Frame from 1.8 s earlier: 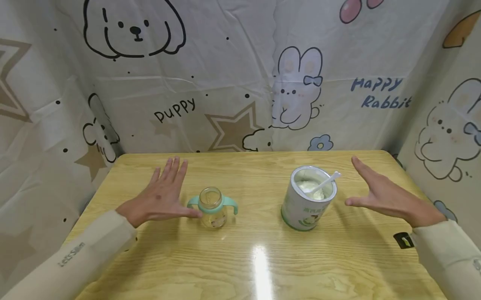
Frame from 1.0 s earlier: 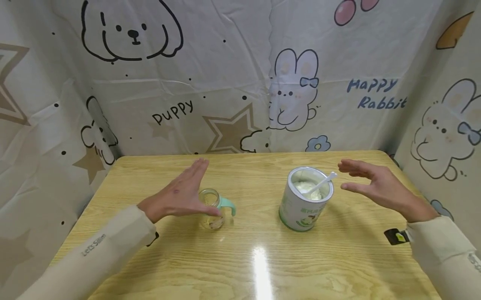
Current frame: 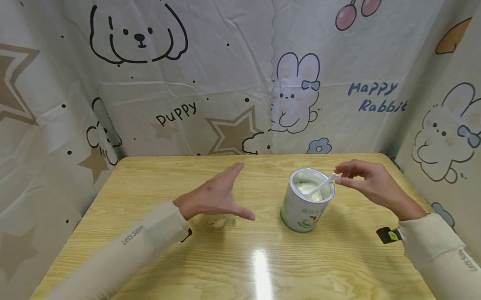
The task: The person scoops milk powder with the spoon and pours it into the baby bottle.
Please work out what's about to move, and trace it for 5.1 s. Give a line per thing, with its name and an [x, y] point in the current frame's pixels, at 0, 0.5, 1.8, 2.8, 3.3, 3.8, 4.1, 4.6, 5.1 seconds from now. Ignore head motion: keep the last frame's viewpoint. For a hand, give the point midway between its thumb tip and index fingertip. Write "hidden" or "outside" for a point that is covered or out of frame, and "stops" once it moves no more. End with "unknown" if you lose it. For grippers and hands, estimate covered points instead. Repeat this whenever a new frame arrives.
white plastic measuring spoon: [321, 186] [321, 185] [317, 178] [322, 192] [319, 182] [322, 178] [322, 174] [323, 170] [321, 166]
left hand: [250, 186] [267, 189] [293, 192] [301, 192] [301, 193] [301, 192] [300, 192] [290, 192] [277, 186]
right hand: [332, 175] [333, 176] [329, 174] [322, 184] [330, 170] [337, 166] [337, 164] [340, 159] [339, 156]

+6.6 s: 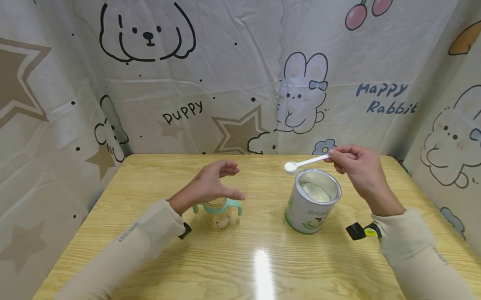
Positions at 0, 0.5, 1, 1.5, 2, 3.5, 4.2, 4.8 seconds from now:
white plastic measuring spoon: [308, 162] [295, 162] [284, 163] [268, 163] [254, 165] [230, 184] [234, 184] [240, 173]
left hand: [241, 180] [226, 188] [221, 195] [220, 202] [221, 200] [221, 196] stops
right hand: [326, 153] [313, 154] [301, 154] [287, 154] [273, 157] [246, 181] [250, 180] [259, 167]

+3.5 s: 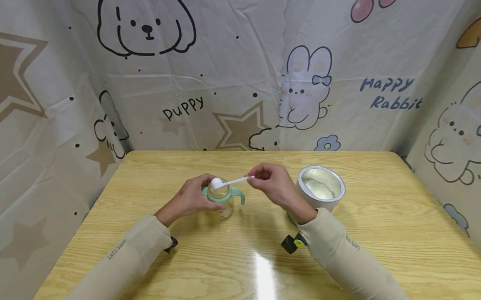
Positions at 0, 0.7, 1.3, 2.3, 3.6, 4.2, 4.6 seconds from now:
white plastic measuring spoon: [232, 182] [236, 182] [242, 170] [277, 162] [314, 159] [329, 163] [335, 168]
left hand: [223, 193] [223, 193] [223, 191] [235, 182] [268, 179] [281, 181] [290, 183]
right hand: [248, 179] [252, 177] [261, 165] [297, 156] [336, 154] [350, 158] [356, 161]

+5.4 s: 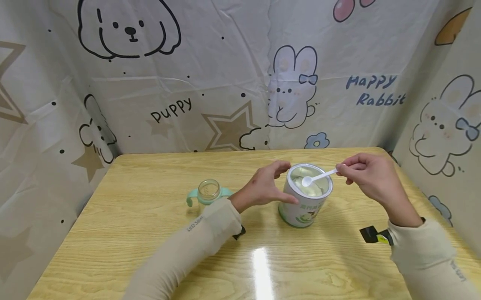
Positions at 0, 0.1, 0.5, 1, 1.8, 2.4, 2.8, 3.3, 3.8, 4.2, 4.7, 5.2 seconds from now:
white plastic measuring spoon: [320, 176] [320, 177] [317, 179] [306, 178] [310, 179] [321, 178] [321, 177] [320, 171] [318, 165] [308, 162] [297, 162] [285, 160]
left hand: [292, 181] [293, 182] [295, 182] [296, 183] [296, 183] [295, 183] [294, 183] [286, 181] [277, 178] [269, 176] [258, 172] [246, 173]
right hand: [336, 168] [335, 169] [330, 170] [315, 169] [319, 168] [337, 169] [337, 169] [336, 163] [334, 156] [325, 154] [314, 153] [302, 150]

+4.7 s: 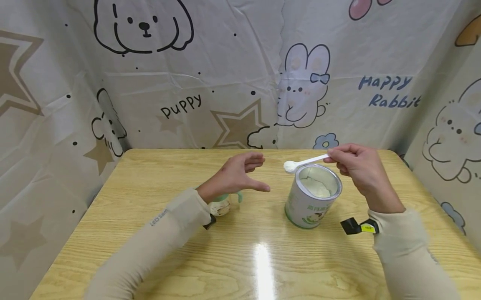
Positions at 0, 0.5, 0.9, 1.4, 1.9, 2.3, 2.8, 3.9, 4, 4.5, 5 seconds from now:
white plastic measuring spoon: [307, 162] [294, 160] [286, 159] [275, 159] [262, 162] [254, 163] [242, 166] [229, 179] [229, 180] [230, 180] [233, 173]
left hand: [266, 171] [254, 171] [247, 171] [237, 175] [230, 180] [225, 185] stops
right hand: [325, 153] [312, 150] [304, 149] [293, 149] [280, 150] [272, 153] [260, 156] [242, 173] [243, 173] [244, 174] [247, 166]

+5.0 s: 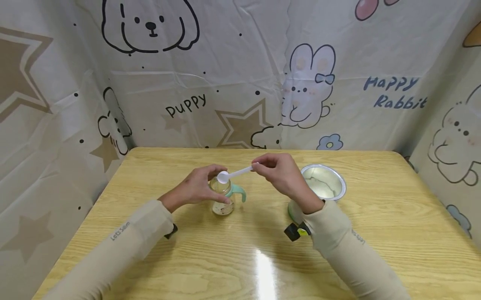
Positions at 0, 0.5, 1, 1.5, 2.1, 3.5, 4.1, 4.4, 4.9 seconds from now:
white plastic measuring spoon: [238, 172] [249, 169] [261, 164] [274, 162] [289, 163] [333, 169] [334, 179] [331, 184] [317, 184]
left hand: [229, 184] [235, 178] [244, 174] [254, 173] [266, 173] [294, 182] [304, 185] [308, 184] [310, 184]
right hand: [252, 166] [266, 160] [279, 156] [293, 153] [309, 154] [352, 162] [349, 168] [340, 173] [316, 176]

